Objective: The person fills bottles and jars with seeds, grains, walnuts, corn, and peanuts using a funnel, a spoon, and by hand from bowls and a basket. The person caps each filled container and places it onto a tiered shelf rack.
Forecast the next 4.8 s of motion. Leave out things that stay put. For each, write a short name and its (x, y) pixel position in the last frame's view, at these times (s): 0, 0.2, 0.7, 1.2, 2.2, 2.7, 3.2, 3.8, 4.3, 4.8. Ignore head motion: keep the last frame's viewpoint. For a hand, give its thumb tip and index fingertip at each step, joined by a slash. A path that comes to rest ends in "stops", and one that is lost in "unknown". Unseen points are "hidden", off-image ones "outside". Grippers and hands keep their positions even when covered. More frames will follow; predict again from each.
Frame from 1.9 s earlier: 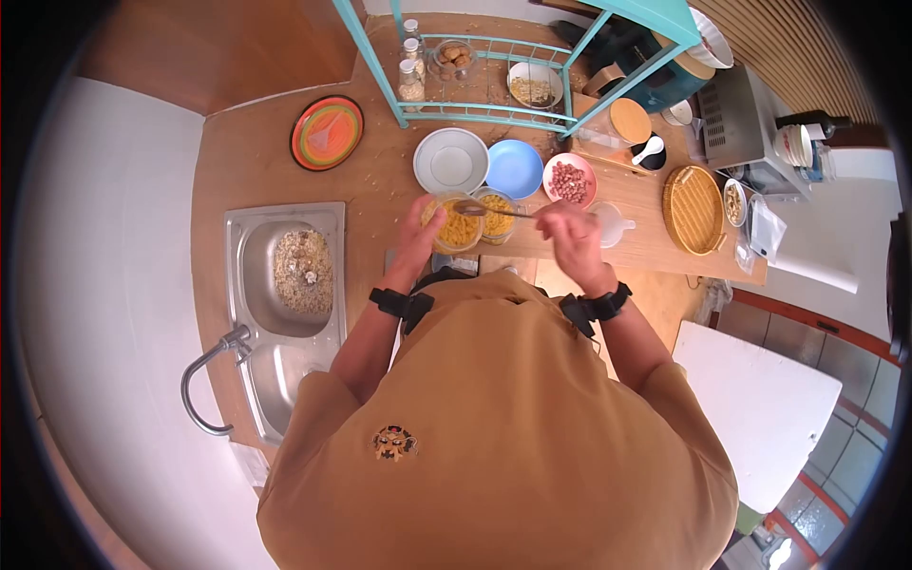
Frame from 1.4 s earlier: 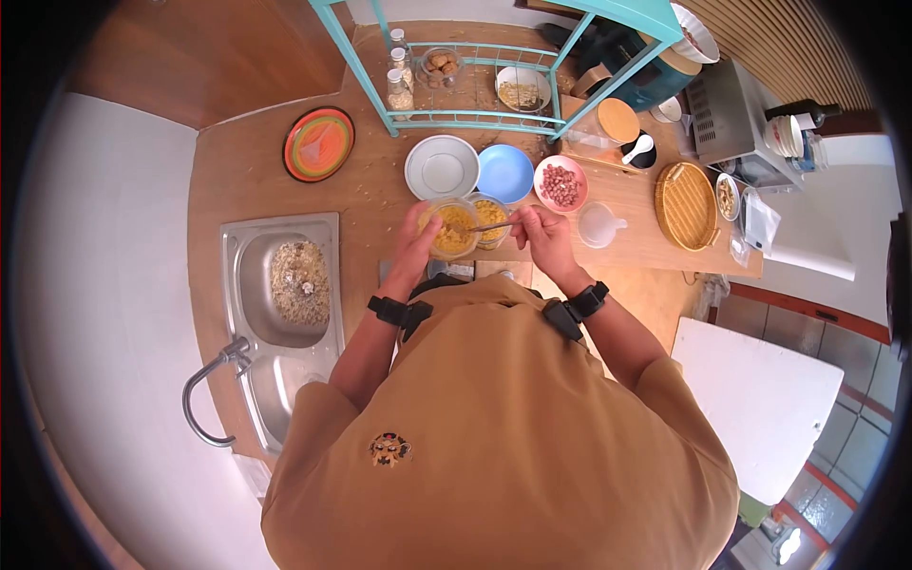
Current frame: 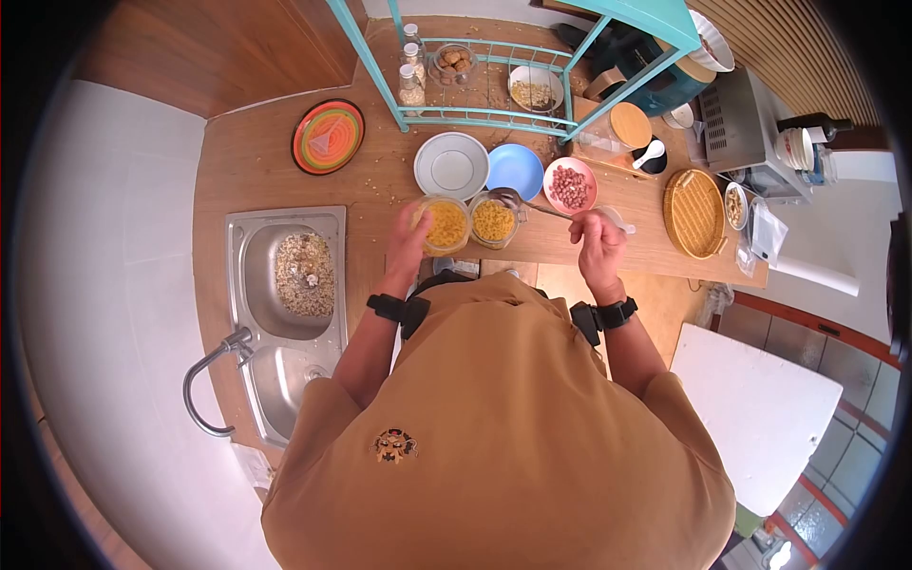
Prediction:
clear plastic cup of corn kernels: (443, 225) (457, 226) (458, 225) (460, 227) (449, 225) (463, 227) (462, 228) (439, 223) (453, 223) (459, 226)
long metal spoon: (537, 207) (509, 218) (498, 230) (519, 218) (524, 215) (499, 233) (521, 221) (547, 217) (516, 216) (499, 228)
left hand: (426, 214)/(422, 203) (443, 214)/(440, 203) (446, 215)/(443, 203) (443, 214)/(443, 202) (434, 212)/(433, 202) (449, 215)/(444, 203) (444, 214)/(446, 204) (420, 210)/(422, 200) (437, 211)/(434, 199) (449, 215)/(444, 199)
right hand: (579, 217)/(568, 221) (543, 222)/(539, 222) (524, 213)/(518, 225) (573, 199)/(554, 213) (580, 224)/(568, 226) (527, 221)/(518, 230) (574, 202)/(556, 214) (592, 213)/(577, 220) (581, 219)/(568, 224) (522, 217)/(516, 227)

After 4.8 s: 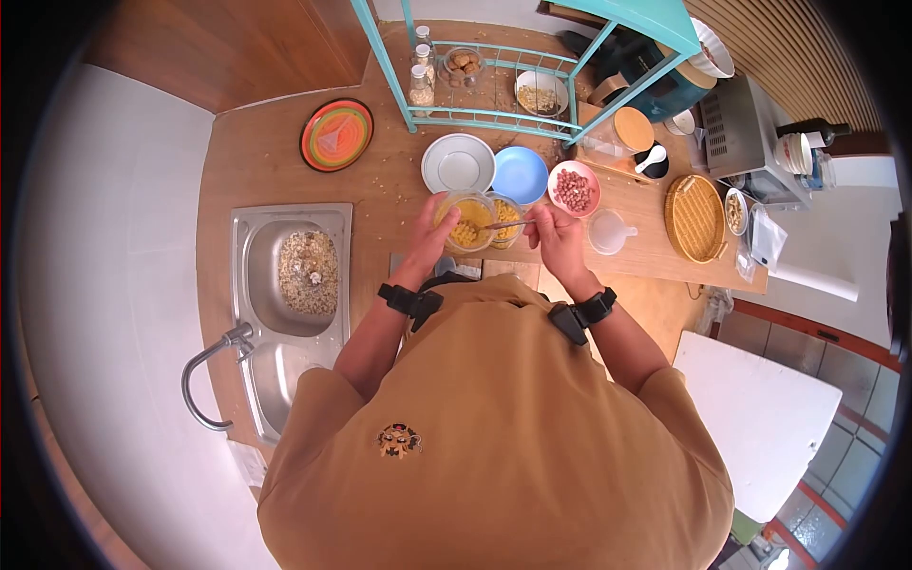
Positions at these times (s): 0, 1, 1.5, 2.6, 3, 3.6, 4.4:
clear plastic cup of corn kernels: (466, 222) (442, 221) (452, 222) (467, 229) (443, 226) (457, 224) (463, 214)
long metal spoon: (506, 224) (554, 212) (537, 212) (532, 220) (553, 217) (517, 227) (511, 211)
left hand: (457, 210)/(452, 195) (420, 207)/(422, 201) (436, 210)/(437, 200) (451, 217)/(450, 204) (422, 215)/(424, 206) (445, 213)/(440, 194) (449, 198)/(449, 188)
right hand: (529, 212)/(523, 223) (602, 205)/(585, 214) (600, 219)/(582, 229) (584, 203)/(566, 216) (588, 212)/(575, 219) (570, 231)/(554, 238) (556, 197)/(538, 209)

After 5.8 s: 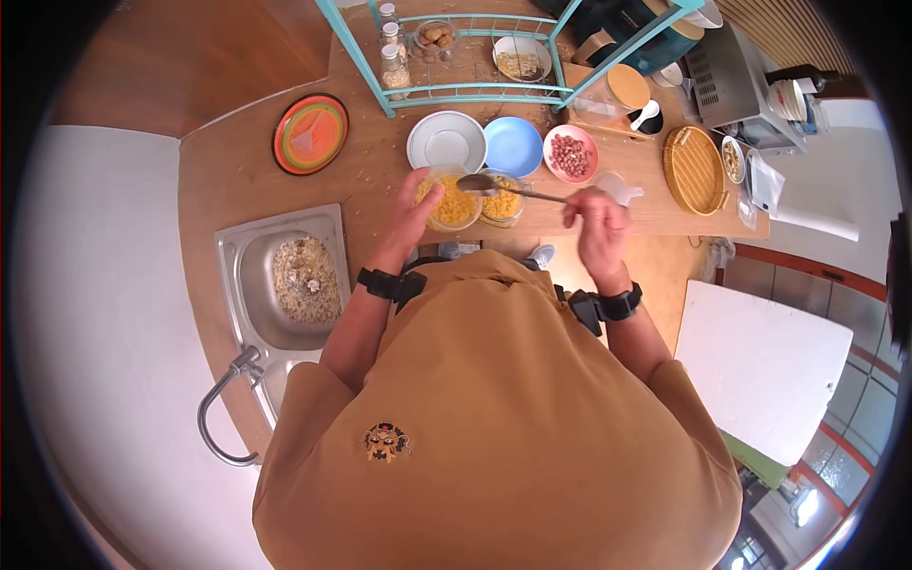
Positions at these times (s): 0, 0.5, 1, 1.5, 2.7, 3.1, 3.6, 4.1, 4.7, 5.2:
long metal spoon: (522, 192) (491, 206) (525, 188) (551, 192) (519, 194) (550, 188) (549, 197) (502, 214) (527, 197) (559, 192)
left hand: (436, 187)/(432, 174) (442, 188)/(435, 173) (442, 183)/(439, 175) (423, 179)/(423, 172) (445, 187)/(445, 175) (434, 184)/(434, 174) (429, 183)/(426, 174) (456, 188)/(449, 169) (449, 184)/(447, 172) (434, 181)/(433, 171)
right hand: (587, 195)/(574, 201) (523, 195)/(516, 204) (582, 173)/(564, 184) (590, 192)/(577, 200) (575, 176)/(556, 187) (611, 181)/(591, 190) (584, 208)/(575, 212) (515, 227)/(520, 223) (580, 183)/(559, 194) (620, 190)/(599, 198)

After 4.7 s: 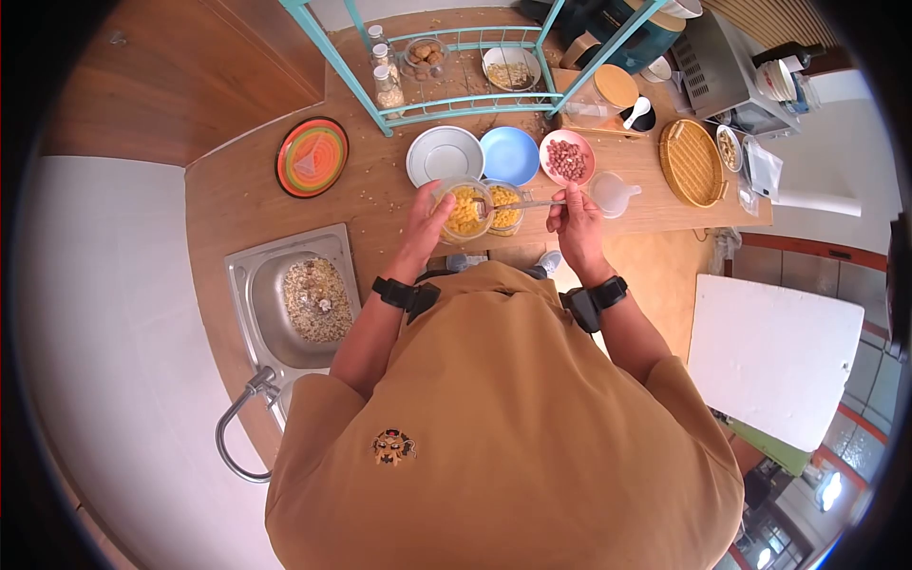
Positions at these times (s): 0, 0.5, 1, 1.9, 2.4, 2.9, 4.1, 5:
clear plastic cup of corn kernels: (463, 209) (450, 210) (447, 210) (461, 214) (458, 213) (441, 210) (465, 217) (445, 220)
long metal spoon: (524, 204) (555, 197) (552, 199) (505, 210) (529, 202) (541, 205) (515, 214) (533, 211)
left hand: (448, 197)/(445, 186) (433, 195)/(432, 185) (428, 196)/(426, 186) (445, 202)/(443, 189) (440, 199)/(439, 188) (422, 196)/(422, 186) (448, 205)/(445, 191) (428, 207)/(425, 197)
right hand: (574, 186)/(555, 199) (614, 189)/(595, 199) (594, 204)/(582, 210) (551, 192)/(533, 205) (588, 186)/(568, 198) (577, 205)/(568, 211) (568, 194)/(548, 207) (559, 221)/(556, 223)

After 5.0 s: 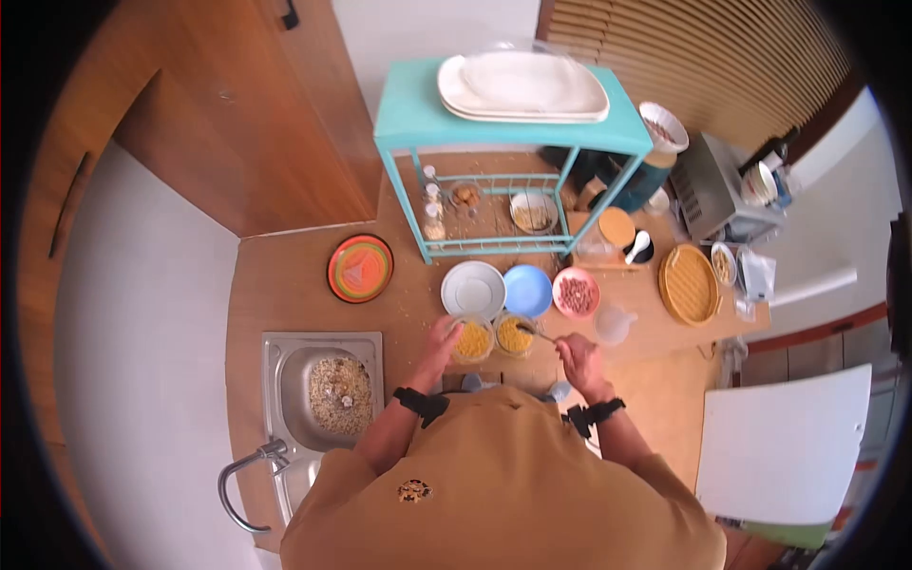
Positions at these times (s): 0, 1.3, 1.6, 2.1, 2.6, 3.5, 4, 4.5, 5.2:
long metal spoon: (542, 335) (524, 338) (548, 332) (562, 328) (556, 326) (505, 340) (534, 331) (545, 332) (498, 343)
right hand: (562, 342)/(560, 345) (566, 323)/(550, 334) (590, 319)/(572, 329) (608, 320)/(591, 328) (592, 330)/(582, 336) (540, 322)/(529, 334) (583, 314)/(568, 326) (572, 335)/(568, 338) (520, 347)/(521, 347)

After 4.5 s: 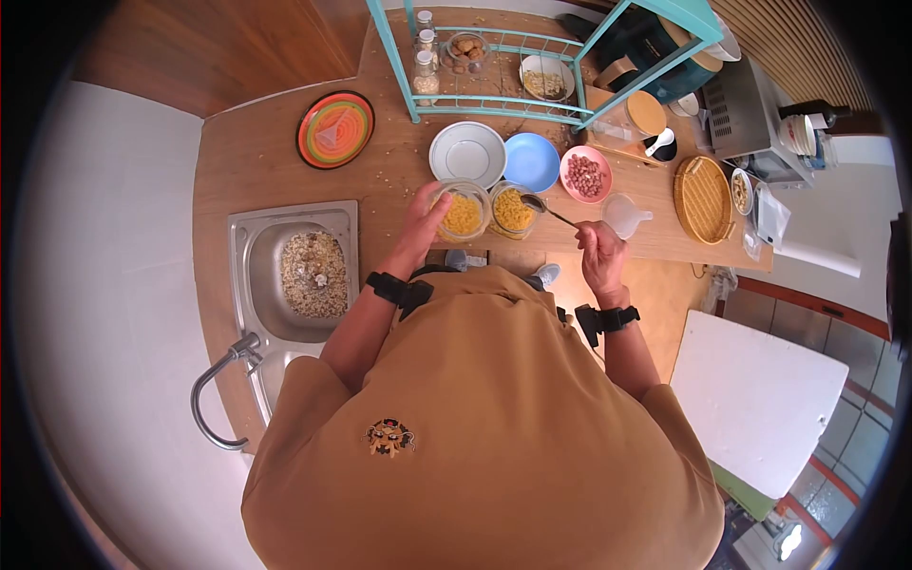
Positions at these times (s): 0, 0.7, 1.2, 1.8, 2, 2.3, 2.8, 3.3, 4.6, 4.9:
long metal spoon: (556, 215) (499, 221) (516, 219) (561, 210) (569, 212) (566, 210) (500, 233) (512, 223) (504, 217) (498, 218)
left hand: (446, 196)/(446, 186) (457, 207)/(456, 187) (460, 204)/(458, 187) (449, 200)/(449, 188) (445, 198)/(445, 187) (448, 201)/(445, 187) (465, 214)/(454, 184) (456, 208)/(449, 187) (460, 203)/(451, 180) (458, 200)/(451, 179)
right hand: (589, 225)/(582, 227) (527, 230)/(527, 230) (567, 202)/(547, 214) (623, 207)/(602, 215) (609, 215)/(594, 220) (605, 224)/(594, 229) (517, 250)/(522, 245) (562, 205)/(543, 218) (537, 232)/(538, 235) (523, 218)/(523, 220)

